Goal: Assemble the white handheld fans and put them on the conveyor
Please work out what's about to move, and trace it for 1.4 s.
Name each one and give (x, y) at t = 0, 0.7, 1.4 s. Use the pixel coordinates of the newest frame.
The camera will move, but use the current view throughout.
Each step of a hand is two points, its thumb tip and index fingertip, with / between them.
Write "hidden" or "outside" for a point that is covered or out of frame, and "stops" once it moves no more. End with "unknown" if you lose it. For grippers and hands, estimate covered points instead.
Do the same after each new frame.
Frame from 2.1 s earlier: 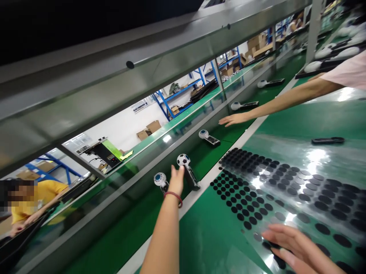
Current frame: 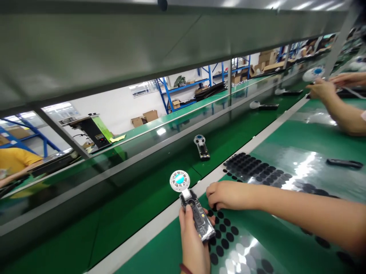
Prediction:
white handheld fan: (191, 205) (198, 205) (200, 206)
right hand: (217, 207)/(213, 211) (206, 198)/(204, 205) (204, 200)/(203, 209)

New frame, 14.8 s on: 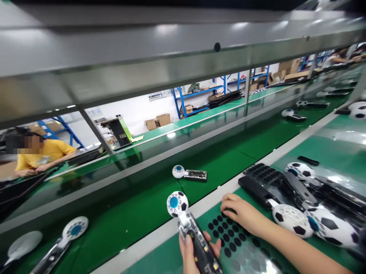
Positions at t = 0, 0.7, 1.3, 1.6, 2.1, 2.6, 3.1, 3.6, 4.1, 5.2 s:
soccer-pattern handheld fan: hidden (200, 222) (212, 219) (212, 219) (212, 219) (214, 220) (209, 218) (190, 167) stops
white handheld fan: (189, 174) (189, 174) (189, 174) (189, 174) (189, 174) (189, 174) (220, 156) (224, 165) (199, 222) hidden
right hand: (224, 209)/(221, 213) (230, 219)/(230, 222) (217, 214)/(220, 220) (221, 218)/(222, 222) (218, 219)/(220, 223) (217, 211)/(217, 205) (225, 156)/(226, 154) (230, 182)/(227, 175) (225, 213)/(222, 220) (217, 214)/(214, 213)

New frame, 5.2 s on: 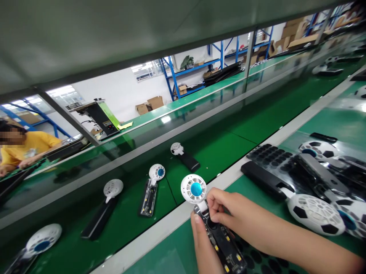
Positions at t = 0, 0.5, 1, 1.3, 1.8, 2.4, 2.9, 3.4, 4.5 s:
white handheld fan: hidden (207, 216) (209, 215) (213, 222) (220, 185) (235, 130) stops
white handheld fan: (152, 190) (152, 190) (152, 190) (152, 190) (152, 190) (189, 160) (192, 185) (197, 197) (216, 201)
right hand: (220, 216)/(216, 216) (221, 217)/(219, 215) (219, 218)/(215, 218) (234, 200)/(232, 200) (248, 199)/(242, 201) (231, 212)/(218, 211) (232, 211)/(224, 213) (229, 209)/(224, 214) (227, 198)/(228, 204)

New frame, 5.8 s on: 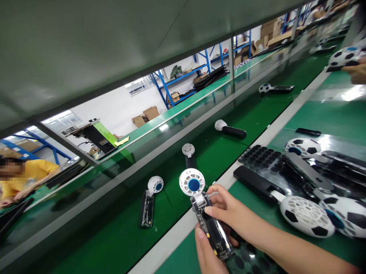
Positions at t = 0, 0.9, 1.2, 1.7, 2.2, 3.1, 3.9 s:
white handheld fan: (204, 212) (200, 207) (192, 160) (198, 148) stops
white handheld fan: (189, 157) (189, 157) (189, 157) (215, 141) (188, 227) (185, 226) (213, 222)
left hand: (198, 225)/(205, 218) (195, 200)/(194, 200) (187, 157)/(184, 157) (215, 141)/(215, 146) (184, 225)/(194, 225) (188, 234)/(199, 227) (214, 229)/(217, 211)
right hand: (207, 206)/(209, 197) (224, 203)/(221, 208) (223, 206)/(218, 209) (234, 216)/(220, 221) (225, 226)/(216, 236) (220, 210)/(226, 215) (223, 223)/(227, 232)

